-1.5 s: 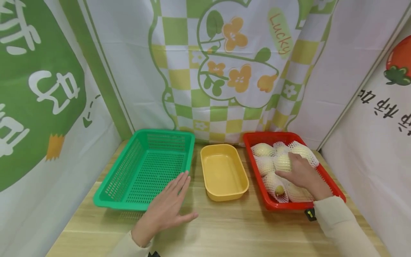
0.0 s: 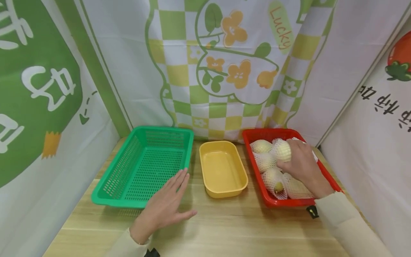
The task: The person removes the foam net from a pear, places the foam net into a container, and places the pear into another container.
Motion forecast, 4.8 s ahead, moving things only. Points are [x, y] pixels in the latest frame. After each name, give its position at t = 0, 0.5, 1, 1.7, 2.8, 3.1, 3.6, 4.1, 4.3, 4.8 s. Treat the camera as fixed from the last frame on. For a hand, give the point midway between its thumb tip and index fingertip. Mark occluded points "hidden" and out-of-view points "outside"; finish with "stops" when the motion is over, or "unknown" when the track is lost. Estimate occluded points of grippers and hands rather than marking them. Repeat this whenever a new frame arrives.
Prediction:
yellow pear: [282, 151] [267, 154] [243, 183] [223, 218] [226, 223] [227, 223] [226, 222] [226, 221] [222, 221] [214, 222]
white foam net: [281, 151] [266, 154] [242, 183] [221, 218] [226, 223] [229, 223] [229, 222] [229, 221] [227, 221] [222, 223]
right hand: [276, 151] [259, 152] [234, 182] [215, 215] [222, 219] [224, 220] [221, 219] [220, 218] [219, 216] [220, 221]

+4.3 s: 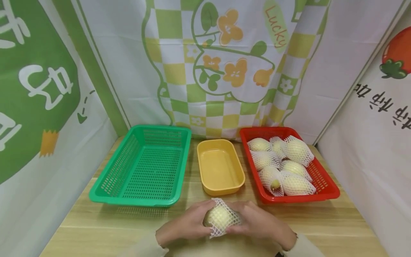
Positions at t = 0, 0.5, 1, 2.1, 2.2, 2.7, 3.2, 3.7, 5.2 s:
yellow pear: [219, 218] [211, 219] [205, 218] [203, 217] [203, 217] [204, 217] [204, 218] [204, 218] [207, 223]
white foam net: [223, 218] [219, 219] [219, 221] [240, 195] [238, 191] [224, 173] [221, 176] stops
left hand: [211, 217] [204, 215] [200, 214] [200, 214] [200, 214] [200, 214] [200, 214] [200, 214] [208, 220]
right hand: [216, 214] [217, 218] [218, 218] [238, 189] [236, 185] [223, 167] [218, 172] [218, 171] [240, 172]

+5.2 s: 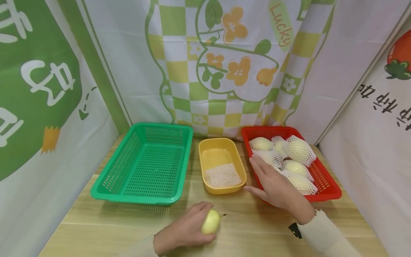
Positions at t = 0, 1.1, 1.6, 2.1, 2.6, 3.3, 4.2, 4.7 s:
yellow pear: [208, 221] [199, 211] [167, 178] [164, 177] [167, 182] [166, 187] [163, 187] [161, 188]
left hand: [209, 218] [202, 209] [172, 175] [168, 177] [169, 183] [169, 186] [183, 179] [188, 187]
right hand: [242, 172] [242, 182] stops

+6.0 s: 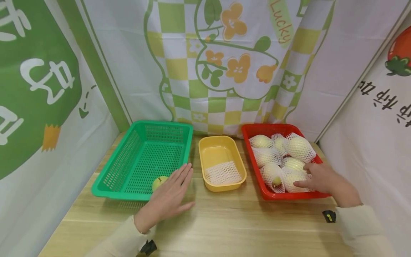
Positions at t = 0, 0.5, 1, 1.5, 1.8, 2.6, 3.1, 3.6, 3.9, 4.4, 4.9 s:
yellow pear: [297, 182] [295, 181] [294, 180] [298, 170] [299, 161] [252, 179] [225, 207] stops
white foam net: [298, 183] [295, 182] [294, 180] [297, 170] [297, 161] [250, 179] [222, 207] [220, 210] [222, 210] [225, 209] [226, 208]
right hand: [291, 177] [286, 182] [286, 182] [293, 174] [291, 165] [245, 179] [220, 207] [217, 208] [219, 208] stops

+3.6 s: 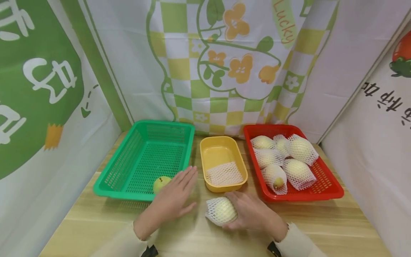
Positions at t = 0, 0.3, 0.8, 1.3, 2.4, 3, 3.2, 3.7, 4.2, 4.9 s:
yellow pear: [223, 211] [225, 211] [225, 210] [226, 210] [215, 211] [205, 212] stops
white foam net: [221, 211] [223, 211] [226, 210] [227, 210] [221, 211] [221, 212] [218, 211] [228, 213] [243, 190] [227, 174]
left hand: [193, 187] [198, 204] [203, 210] [211, 209] [209, 209] [202, 209] stops
right hand: [218, 209] [220, 209] [226, 207] [223, 207] [224, 208] [219, 206] [212, 209] [222, 211] [236, 188] [221, 170]

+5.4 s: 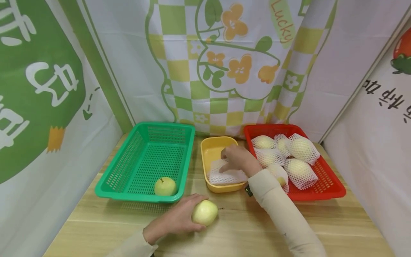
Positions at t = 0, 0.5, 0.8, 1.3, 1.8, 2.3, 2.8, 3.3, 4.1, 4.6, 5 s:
yellow pear: [205, 213] [205, 213] [206, 214] [206, 214] [206, 216] [207, 218] [206, 218] [200, 210] [145, 169] [147, 177] [147, 184]
left hand: [202, 211] [202, 211] [202, 211] [202, 211] [203, 213] [205, 214] [205, 215] [204, 208] [150, 166] [151, 173] [152, 185]
right hand: [216, 167] [223, 170] [219, 175] [217, 176] [233, 167] [245, 180] stops

